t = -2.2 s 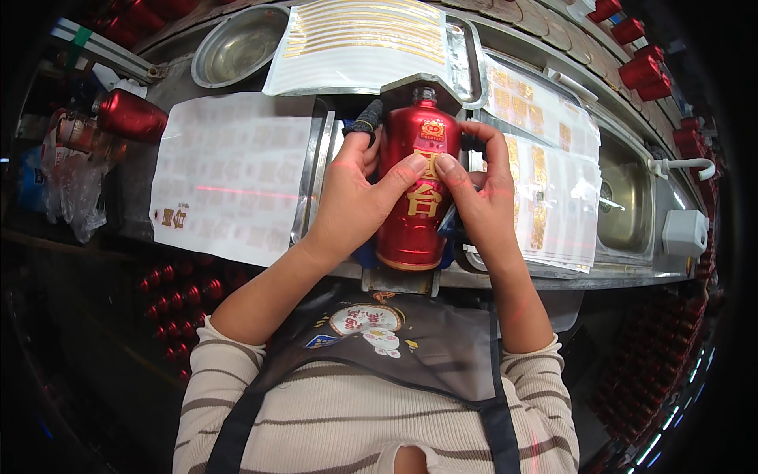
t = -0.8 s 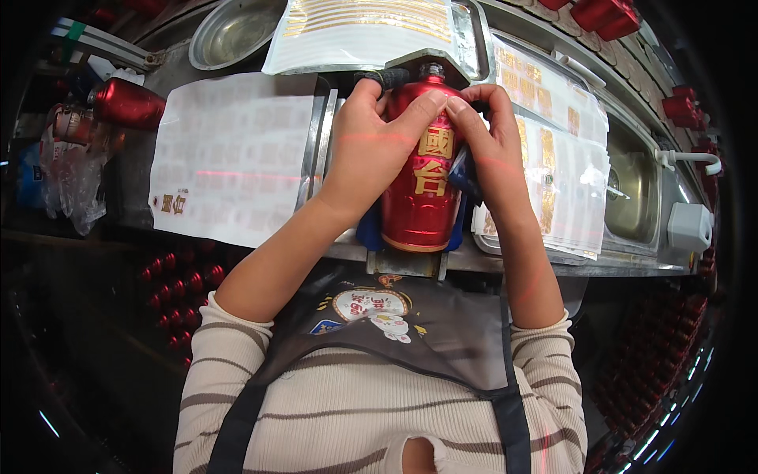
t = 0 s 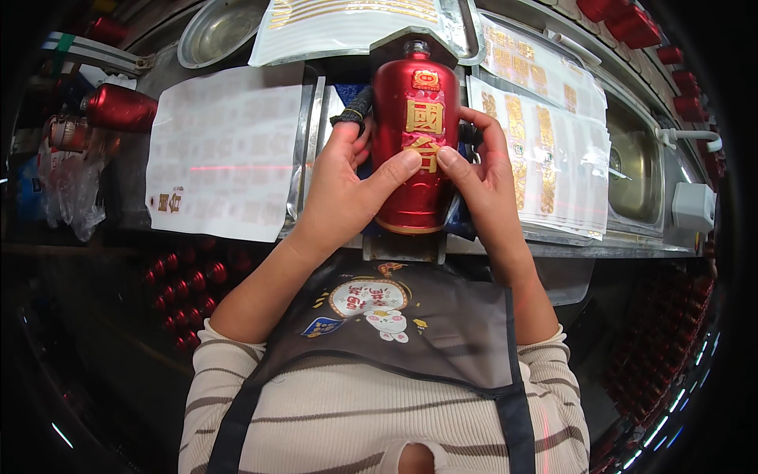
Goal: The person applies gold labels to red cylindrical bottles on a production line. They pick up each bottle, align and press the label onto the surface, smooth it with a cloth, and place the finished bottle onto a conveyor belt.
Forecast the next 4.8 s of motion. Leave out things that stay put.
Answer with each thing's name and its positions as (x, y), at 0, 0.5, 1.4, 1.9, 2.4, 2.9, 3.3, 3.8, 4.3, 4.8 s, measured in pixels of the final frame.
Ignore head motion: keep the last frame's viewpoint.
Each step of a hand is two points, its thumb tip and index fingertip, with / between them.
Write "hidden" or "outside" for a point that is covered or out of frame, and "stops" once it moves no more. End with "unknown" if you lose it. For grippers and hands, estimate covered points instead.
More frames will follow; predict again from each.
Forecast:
dark blue squeegee: (457, 216) (449, 194) (450, 175) (453, 189) (452, 181) (453, 204) (466, 215) (462, 217) (456, 221) (448, 212)
left hand: (416, 155)/(386, 129) (423, 120)/(397, 99) (421, 94)/(399, 83) (421, 128)/(392, 83) (429, 98)/(399, 81) (422, 123)/(392, 81) (419, 147)/(391, 98) (411, 151)/(389, 115) (419, 159)/(389, 126) (420, 145)/(395, 102)
right hand: (439, 150)/(457, 111) (437, 123)/(457, 106) (435, 101)/(456, 100) (437, 116)/(455, 100) (438, 102)/(451, 103) (432, 128)/(453, 101) (447, 141)/(457, 105) (440, 147)/(457, 103) (438, 149)/(456, 104) (430, 137)/(454, 103)

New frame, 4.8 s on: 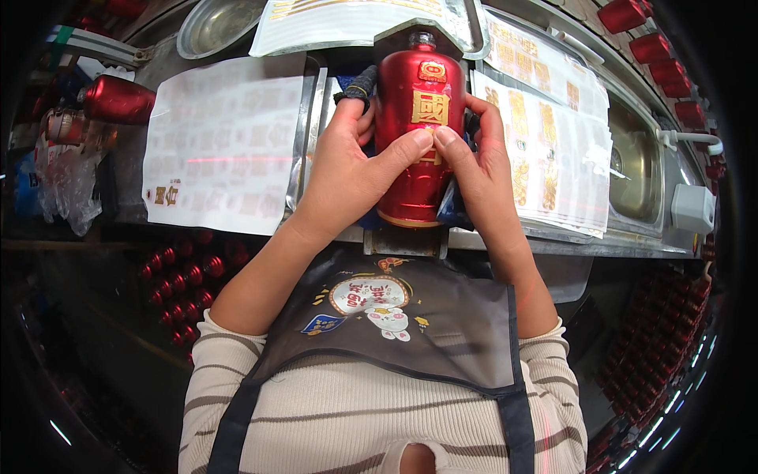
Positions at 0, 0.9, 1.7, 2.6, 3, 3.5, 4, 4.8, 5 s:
dark blue squeegee: (451, 206) (458, 186) (500, 138) (490, 61) (497, 53) (440, 217) (497, 151) (446, 215) (450, 214)
left hand: (425, 138)/(399, 94) (423, 101)/(398, 77) (442, 87)/(404, 84) (421, 153)/(390, 101) (407, 146)/(382, 97) (408, 144)/(391, 113) (426, 175)/(426, 139) (392, 168)/(395, 140) (420, 135)/(414, 109)
right hand: (435, 130)/(458, 97) (444, 107)/(458, 99) (519, 96)/(497, 100) (483, 47)/(499, 35) (471, 52)/(482, 29) (442, 213)/(456, 194) (500, 138)/(510, 129) (432, 153)/(463, 130) (438, 150)/(466, 131)

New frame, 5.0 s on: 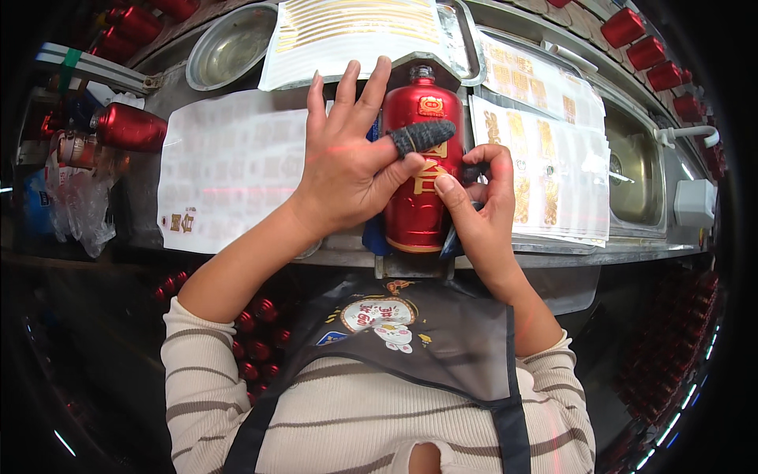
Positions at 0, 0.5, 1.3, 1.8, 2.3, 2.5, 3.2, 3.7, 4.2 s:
dark blue squeegee: (454, 237) (454, 238) (490, 147) (467, 204) (486, 180) (498, 170) (592, 224) (619, 230) (607, 215)
gold dragon label strip with green seal: hidden hidden hidden hidden hidden hidden hidden (615, 195) (548, 235)
left hand: (422, 164)/(415, 139) (412, 146)/(403, 126) (429, 238)/(424, 215) (410, 168)/(399, 157) (406, 124)/(390, 103) (429, 95)/(410, 93) (339, 140)/(346, 122) (329, 152)/(336, 133) (524, 236)/(554, 172)
right hand: (439, 178)/(465, 156) (437, 177)/(463, 157) (485, 145)/(508, 104) (459, 201)/(476, 172) (484, 175)/(503, 158) (495, 156)/(511, 145) (583, 191)/(615, 177) (618, 192)/(622, 200) (591, 254)/(613, 238)

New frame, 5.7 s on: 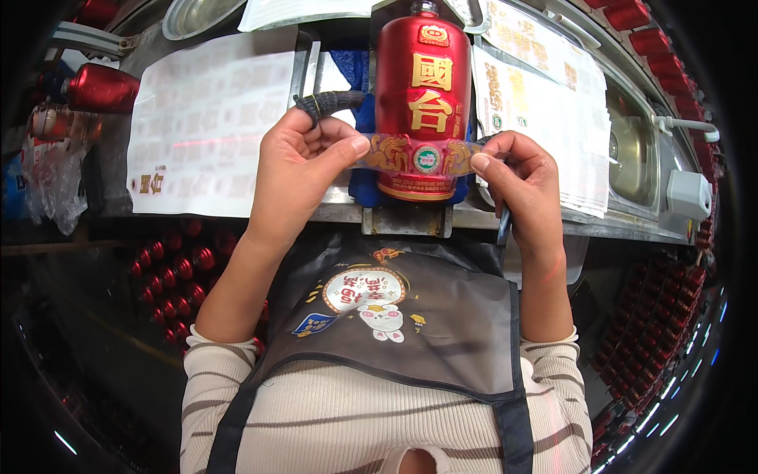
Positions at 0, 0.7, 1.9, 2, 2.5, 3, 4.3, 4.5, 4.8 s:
dark blue squeegee: (503, 223) (506, 224) (479, 218) (476, 219) (474, 237) (485, 232) (503, 166) (503, 163) (500, 172)
left hand: (361, 138)/(349, 122) (360, 141)/(350, 117) (392, 141)/(368, 87) (396, 143)/(372, 89) (410, 174)/(379, 105) (392, 164)/(382, 110) (431, 157)/(404, 120) (436, 143)/(404, 116) (428, 157)/(403, 117)
right hand: (475, 155)/(482, 159) (481, 156)/(488, 161) (457, 142)/(469, 119) (453, 143)/(466, 119) (439, 180)/(461, 124) (467, 169)/(468, 124) (494, 158)/(509, 143) (494, 152)/(508, 141) (490, 164)/(514, 148)

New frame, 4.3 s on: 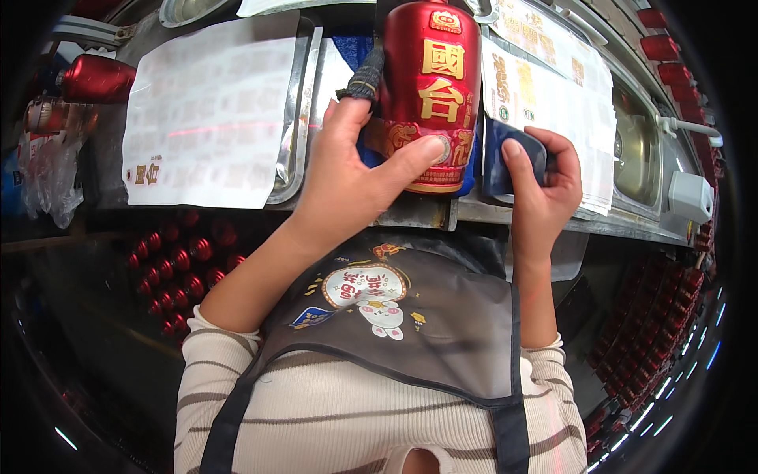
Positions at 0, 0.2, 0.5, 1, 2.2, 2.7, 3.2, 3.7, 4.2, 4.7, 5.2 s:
dark blue squeegee: (512, 160) (511, 157) (509, 165) (498, 170) (443, 241) (505, 190) (426, 190) (423, 202) (477, 183) (464, 196) (494, 200)
gold dragon label strip with green seal: (439, 148) (442, 147) (435, 147) (432, 146) (417, 141) (445, 147) (443, 142) (449, 148) (444, 147) (438, 152) (426, 146)
left hand: (438, 148)/(411, 109) (444, 133)/(411, 105) (435, 147)/(410, 106) (428, 193)/(394, 162) (428, 200)/(392, 90) (446, 180)/(411, 88) (406, 127)/(398, 92) (359, 156)/(357, 75) (428, 192)/(425, 107) (414, 196)/(391, 95) (430, 205)/(395, 103)
right hand: (502, 151)/(518, 137) (502, 145)/(517, 134) (498, 157)/(523, 141) (488, 169)/(510, 154) (444, 221)/(444, 155) (503, 183)/(517, 154) (430, 181)/(439, 157) (445, 228)/(425, 211) (464, 186)/(482, 157) (467, 176)/(482, 154) (496, 155)/(486, 150)

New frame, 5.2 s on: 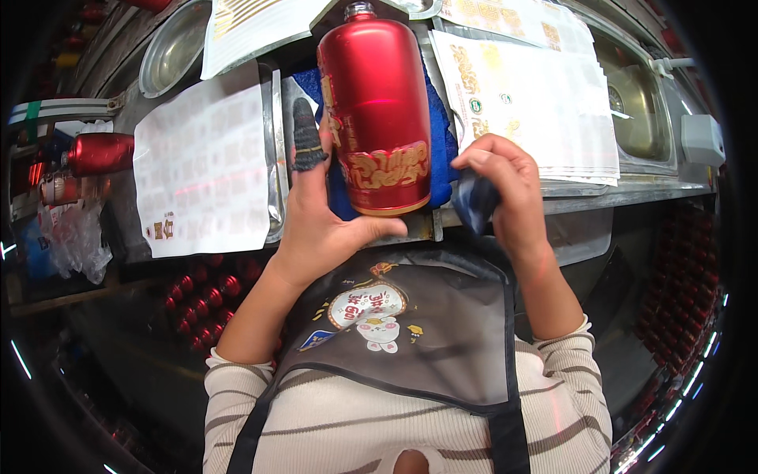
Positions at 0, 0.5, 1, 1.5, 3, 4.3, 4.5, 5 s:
dark blue squeegee: (474, 201) (462, 233) (457, 230) (457, 224) (469, 186) (468, 138) (423, 213) (433, 199)
gold dragon label strip with green seal: (386, 167) (392, 166) (385, 167) (395, 169) (390, 170) (399, 160) (380, 164) (401, 166)
left hand: (407, 221)/(353, 129) (380, 158)/(344, 119) (400, 170)/(352, 132) (391, 159)/(352, 126) (396, 200)/(327, 119) (393, 195)/(399, 185) (380, 202)/(338, 131) (397, 201)/(372, 136)
right hand: (465, 155)/(457, 151) (418, 166)/(441, 149) (408, 165)/(441, 149) (412, 157)/(441, 145) (460, 166)/(472, 155) (458, 146)/(472, 120) (441, 216)/(425, 215) (446, 200)/(452, 184)

